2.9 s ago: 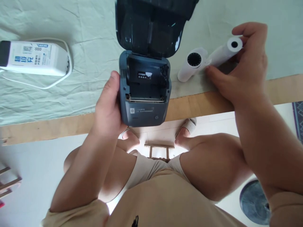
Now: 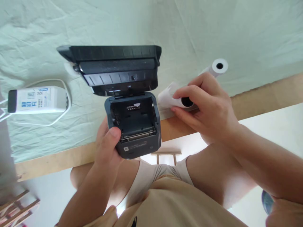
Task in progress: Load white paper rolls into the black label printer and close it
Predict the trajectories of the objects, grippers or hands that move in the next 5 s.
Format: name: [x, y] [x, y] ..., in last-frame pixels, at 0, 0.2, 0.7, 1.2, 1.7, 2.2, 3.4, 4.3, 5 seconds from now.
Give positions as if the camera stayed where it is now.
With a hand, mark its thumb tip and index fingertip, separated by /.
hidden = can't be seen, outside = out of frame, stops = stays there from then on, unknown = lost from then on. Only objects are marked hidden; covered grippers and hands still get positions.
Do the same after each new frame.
black label printer: [133, 117] [133, 118] [134, 118] [144, 119] [141, 126] [136, 121] [142, 122] [140, 123] [144, 118]
thin white paper roll with wide black core: [179, 101] [179, 102] [183, 101] [170, 112] [136, 117] [135, 123] [144, 135] [143, 140] [145, 124]
left hand: [119, 120]/[132, 104] [118, 120]/[131, 107] [117, 123]/[131, 109] [120, 120]/[137, 110] [122, 123]/[135, 110] [135, 137]/[124, 104] [145, 144]/[121, 99] [146, 135]/[124, 98] [152, 144]/[127, 96]
right hand: [176, 106]/[174, 98] [183, 109]/[168, 98] [182, 107]/[170, 90] [174, 115]/[157, 107] [147, 113]/[145, 126] [139, 155]/[142, 148] [145, 120]/[141, 100] [141, 127]/[137, 107] [147, 116]/[158, 106]

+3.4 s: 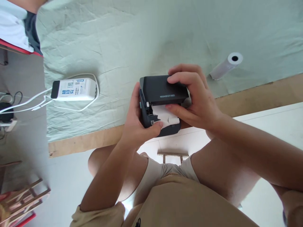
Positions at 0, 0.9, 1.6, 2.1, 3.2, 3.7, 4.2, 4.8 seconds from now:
thin white paper roll with wide black core: [164, 115] [164, 118] [164, 106] hidden [160, 120] [160, 122] [161, 105] [214, 82]
left hand: [164, 124]/[144, 86] [166, 115]/[147, 85] [170, 124]/[149, 84] unknown
right hand: [166, 102]/[165, 82] [162, 107]/[162, 87] [175, 89]/[185, 81] [170, 105]/[175, 93] [170, 111]/[170, 86] [171, 111]/[170, 83] [163, 103]/[163, 98] [199, 85]/[200, 85]

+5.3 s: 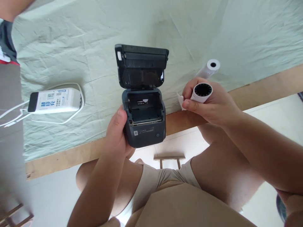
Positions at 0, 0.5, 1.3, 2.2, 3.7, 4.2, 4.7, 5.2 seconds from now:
thin white paper roll with wide black core: [200, 95] [201, 95] [195, 96] [182, 89] hidden hidden hidden [179, 92]
thick white paper roll with narrow core: [209, 69] [209, 69] [209, 69] [209, 69] [163, 106] [144, 106] [145, 106] [142, 118]
left hand: [116, 103]/[140, 108] [116, 101]/[141, 100] [120, 102]/[141, 102] [116, 103]/[137, 104] [134, 111]/[137, 105] [133, 117]/[138, 105] [133, 117]/[139, 106] [136, 118]/[138, 108]
right hand: [175, 107]/[188, 101] [175, 105]/[191, 104] [176, 110]/[186, 95] [177, 99]/[175, 78] [163, 112]/[162, 90] [149, 105]/[147, 112] [147, 107]/[148, 111] [150, 129]/[151, 137]

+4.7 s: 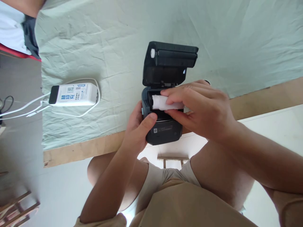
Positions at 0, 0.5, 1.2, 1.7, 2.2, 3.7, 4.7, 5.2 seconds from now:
thick white paper roll with narrow core: [167, 102] [165, 113] [165, 113] [166, 122] [167, 131] [166, 128] [164, 129] [164, 109]
left hand: [155, 112]/[157, 102] [158, 113]/[157, 104] [166, 126]/[145, 89] [166, 126]/[145, 90] [157, 115]/[154, 98] [156, 112]/[154, 104] [140, 101]/[147, 114] [141, 102]/[153, 100]
right hand: [167, 103]/[169, 107] [171, 124]/[172, 133] [188, 109]/[185, 112] unknown

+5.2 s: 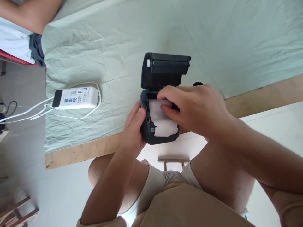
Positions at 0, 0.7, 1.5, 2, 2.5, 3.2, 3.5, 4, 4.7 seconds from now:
thin white paper roll with wide black core: [197, 84] [197, 84] [192, 92] [191, 94] [192, 100] [211, 88] [164, 105] [161, 115] [161, 116]
thick white paper roll with narrow core: [161, 109] [232, 69] [221, 76] stops
left hand: [139, 103]/[151, 101] [139, 104]/[149, 105] [138, 104]/[149, 106] [142, 103]/[153, 103] [143, 103]/[152, 106] [140, 104]/[152, 104] [141, 104]/[151, 103] [154, 111]/[154, 106] [162, 122]/[154, 104]
right hand: [166, 104]/[168, 105] [208, 76]/[218, 71] [190, 100]/[187, 78] [187, 102]/[184, 88] [186, 103]/[188, 101] [193, 99]/[205, 94] [169, 103]/[169, 113] [161, 135]/[166, 133] [167, 136]/[170, 136]

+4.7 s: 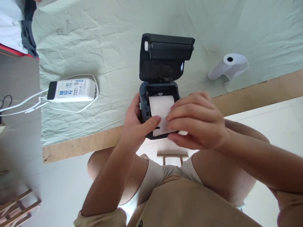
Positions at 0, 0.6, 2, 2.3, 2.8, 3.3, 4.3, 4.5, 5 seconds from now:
thin white paper roll with wide black core: [161, 107] [166, 124] [165, 123] [165, 123] [165, 123] [165, 123] [162, 101] [163, 100] [167, 101]
left hand: [162, 115]/[154, 96] [162, 117]/[153, 97] [153, 104]/[154, 91] [153, 103]/[155, 92] [154, 103]/[154, 91] [136, 94]/[148, 100] [139, 93]/[150, 94] [139, 92]/[150, 94] [135, 91]/[150, 95]
right hand: [167, 128]/[170, 128] [173, 107]/[170, 86] [167, 109]/[163, 82] [167, 109]/[162, 83] [167, 110]/[163, 83] [167, 110]/[163, 84] [173, 97]/[166, 75] [160, 97]/[157, 90] [174, 102]/[165, 84]

